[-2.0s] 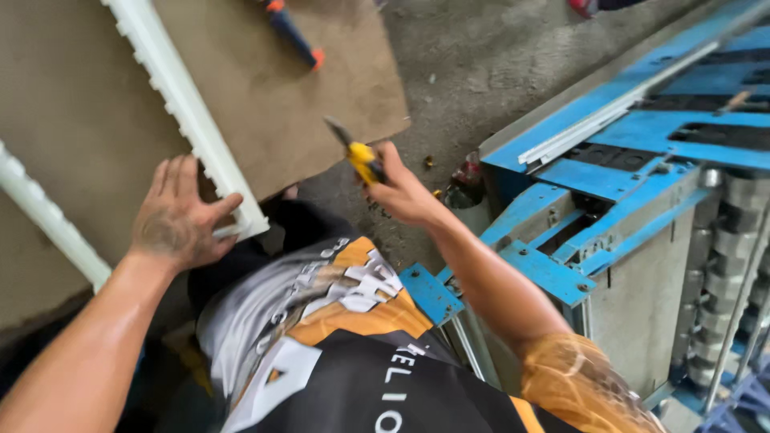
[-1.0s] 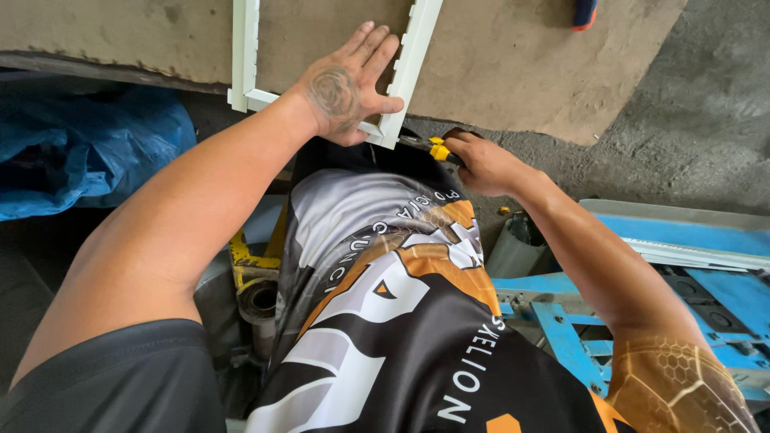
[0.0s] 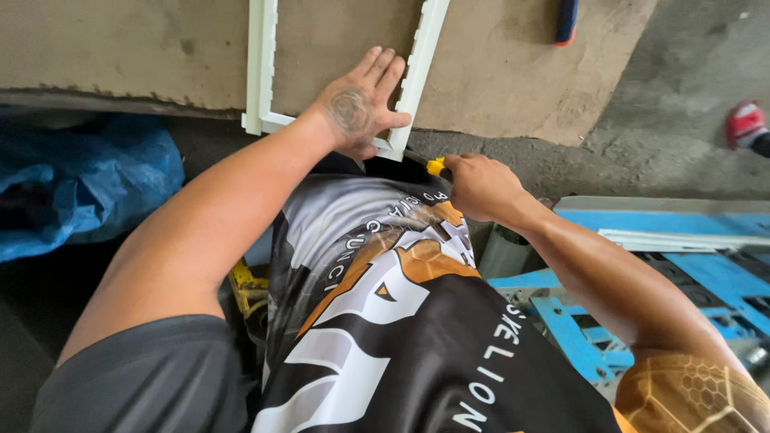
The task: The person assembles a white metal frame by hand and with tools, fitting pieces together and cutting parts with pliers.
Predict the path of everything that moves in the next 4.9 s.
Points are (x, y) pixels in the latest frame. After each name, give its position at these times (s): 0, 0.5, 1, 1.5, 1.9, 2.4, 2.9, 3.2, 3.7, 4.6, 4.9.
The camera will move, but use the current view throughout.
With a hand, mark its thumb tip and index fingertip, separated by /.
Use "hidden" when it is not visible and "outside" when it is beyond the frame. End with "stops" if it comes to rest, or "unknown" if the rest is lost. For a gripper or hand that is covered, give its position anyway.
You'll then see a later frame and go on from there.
white rectangular metal frame: (343, 60) (344, 41) (343, 40) (347, 72) (346, 79) (347, 76) (348, 68) (352, 54) (382, 3) outside outside
yellow-handled pliers: (438, 166) (454, 179) (469, 192) (420, 162) (412, 159) (410, 157) (419, 160) (435, 157) (525, 81) (531, 82) (531, 82)
left hand: (369, 151)/(404, 118) (384, 136)/(394, 115) (372, 142)/(396, 117) (371, 153)/(399, 121) (369, 150)/(401, 118) (370, 151)/(402, 119) (371, 149)/(404, 117) (376, 148)/(407, 115) (414, 115)/(461, 43) outside outside
right hand: (461, 187)/(450, 172) (393, 177)/(391, 172) (474, 216)/(470, 209) (446, 179)/(429, 161) (439, 170)/(415, 148) (436, 164)/(410, 142) (449, 171)/(437, 158) (479, 176)/(460, 157) (527, 121)/(543, 89) (405, 107)/(454, 89) (331, 79)/(371, 40)

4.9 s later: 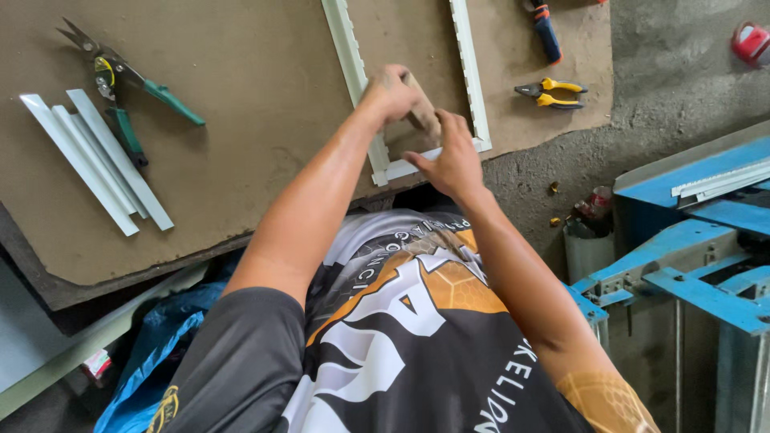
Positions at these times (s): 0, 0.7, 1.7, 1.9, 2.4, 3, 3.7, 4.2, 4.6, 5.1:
white rectangular metal frame: (407, 75) (414, 65) (414, 83) (413, 87) (412, 89) (391, 22) outside outside outside outside
wooden block: (420, 106) (401, 112) (410, 124) (408, 125) (408, 125) (415, 115) (647, 2) outside outside outside
left hand: (414, 92)/(409, 72) (391, 172)/(398, 162) (398, 177)/(402, 164) (399, 173)/(402, 162) (400, 172)/(406, 155) (396, 159)/(431, 164) (613, 97)/(685, 70) (623, 48)/(632, 37) (607, 46)/(608, 16) outside
right hand: (420, 149)/(439, 114) (405, 135)/(404, 75) (402, 145)/(397, 87) (402, 146)/(397, 90) (405, 147)/(399, 88) (502, 177)/(523, 148) (538, 81)/(546, 49) (553, 58)/(554, 29) (597, 40)/(587, 3) outside

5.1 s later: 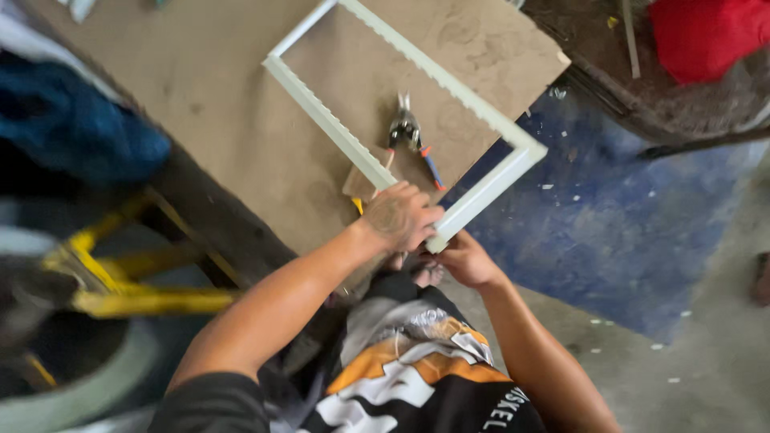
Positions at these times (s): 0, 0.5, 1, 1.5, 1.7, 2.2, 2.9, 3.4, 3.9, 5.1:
white rectangular metal frame: (397, 120) (346, 94) (340, 85) (339, 88) (339, 88) (339, 88) (339, 88) (325, 91) (325, 97) (318, 98)
yellow-handled pliers: (357, 203) (357, 203) (374, 204) (389, 205) (392, 189) (417, 167) (453, 136) stops
wooden block: (367, 176) (361, 163) (384, 163) (398, 153) (373, 198) (421, 166) (418, 99) (415, 51) (432, 48) (429, 49)
blue and orange tin snips: (407, 136) (407, 136) (407, 136) (414, 134) (436, 141) (391, 107) (347, 165) stops
left hand: (430, 231)/(428, 217) (430, 151)/(424, 129) (398, 186)/(372, 152) (414, 173)/(375, 155) (393, 196)/(355, 216) (431, 176)/(398, 168) (418, 118)/(410, 101) (412, 62)/(408, 36) (431, 81)/(428, 31) (423, 76)/(424, 32)
right hand: (430, 251)/(421, 231) (478, 107)/(463, 111) (471, 64)/(465, 69) (439, 154)/(436, 133) (457, 147)/(456, 138) (430, 118)/(427, 112) (475, 50)/(473, 43) (462, 78)/(469, 48) (457, 70)/(464, 58) (455, 65)/(454, 47)

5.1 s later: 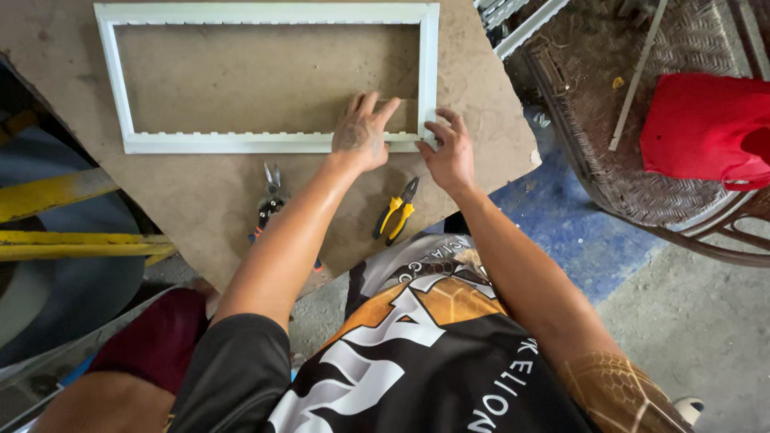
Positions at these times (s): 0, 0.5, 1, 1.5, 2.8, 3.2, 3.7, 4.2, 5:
white rectangular metal frame: (271, 79) (275, 81) (306, 96) (313, 99) (305, 112) (303, 109) (308, 101) (313, 98) (320, 95)
yellow-handled pliers: (397, 210) (397, 210) (414, 204) (440, 208) (498, 179) (501, 175) (489, 196) (474, 197) (504, 232)
wooden block: (397, 117) (398, 124) hidden hidden (429, 145) (430, 144) hidden hidden hidden
left hand: (382, 145)/(397, 96) (403, 144)/(429, 112) (438, 156)/(462, 128) (448, 161)/(475, 137) (456, 177)/(483, 150) (455, 174)/(483, 148) (459, 174)/(487, 148) (458, 175)/(485, 150) (456, 181)/(485, 153)
right hand: (420, 144)/(427, 124) (428, 175)/(427, 147) (426, 212)/(412, 187) (440, 228)/(451, 198) (528, 190)/(512, 175) (531, 181)/(517, 162) (492, 207)/(497, 200) (464, 213)/(480, 202) (506, 250)/(511, 234)

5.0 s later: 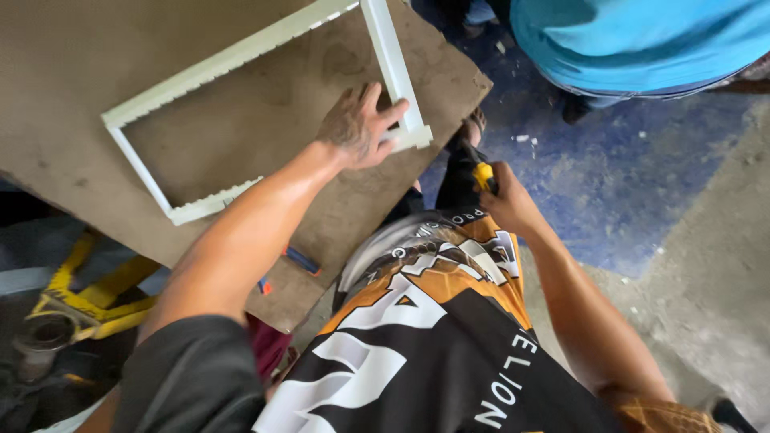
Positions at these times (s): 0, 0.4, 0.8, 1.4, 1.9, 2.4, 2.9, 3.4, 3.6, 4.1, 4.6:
white rectangular metal frame: (267, 111) (0, 61) outside outside (234, 130) (251, 128) (275, 103) (276, 99) (275, 102) (282, 102) (291, 101)
yellow-handled pliers: (484, 174) (480, 165) (446, 165) (456, 175) (439, 171) (419, 165) (493, 182) (485, 163) (482, 156) (478, 152) (479, 165)
wooden block: hidden (49, 106) outside outside (251, 147) (337, 133) (355, 130) (373, 128) (372, 127) (372, 126) (367, 124)
left hand: (389, 147)/(404, 104) (154, 140)/(62, 32) unknown
right hand: (484, 195)/(486, 176) (478, 183)/(487, 170) (432, 165)/(438, 151) (453, 192)/(460, 177) (427, 190)/(440, 177) (410, 182)/(424, 169) (487, 193)/(497, 174) (506, 178)/(497, 160) (504, 168)/(491, 153) (494, 163)/(486, 145) (487, 175)/(467, 162)

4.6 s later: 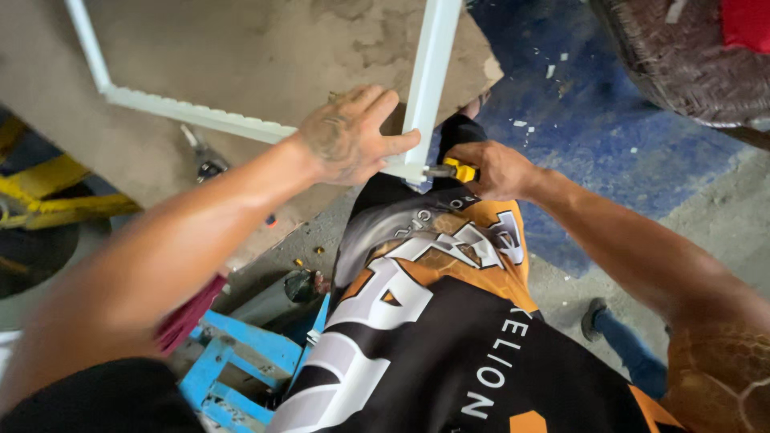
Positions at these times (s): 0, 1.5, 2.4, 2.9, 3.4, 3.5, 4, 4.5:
white rectangular metal frame: (265, 60) (256, 43) (261, 38) (264, 43) (269, 59) (271, 62) (270, 61) (285, 63)
yellow-handled pliers: (460, 171) (471, 156) (468, 147) (467, 143) (464, 151) (464, 151) (465, 149) (433, 182)
wooden block: (349, 106) (362, 91) (362, 90) stops
left hand: (375, 164)/(415, 137) (395, 132)/(425, 106) (398, 130)/(427, 105) (401, 129)/(427, 102) (402, 136)/(426, 104) (402, 135)/(426, 105) (400, 134)/(425, 105) (414, 120)/(419, 96)
right hand: (465, 183)/(450, 164) (487, 176)/(488, 156) (469, 160)/(477, 145) (472, 156)/(478, 139) (462, 167)/(477, 148) (463, 165)/(476, 146) (464, 162)/(476, 143) (450, 192)/(451, 177)

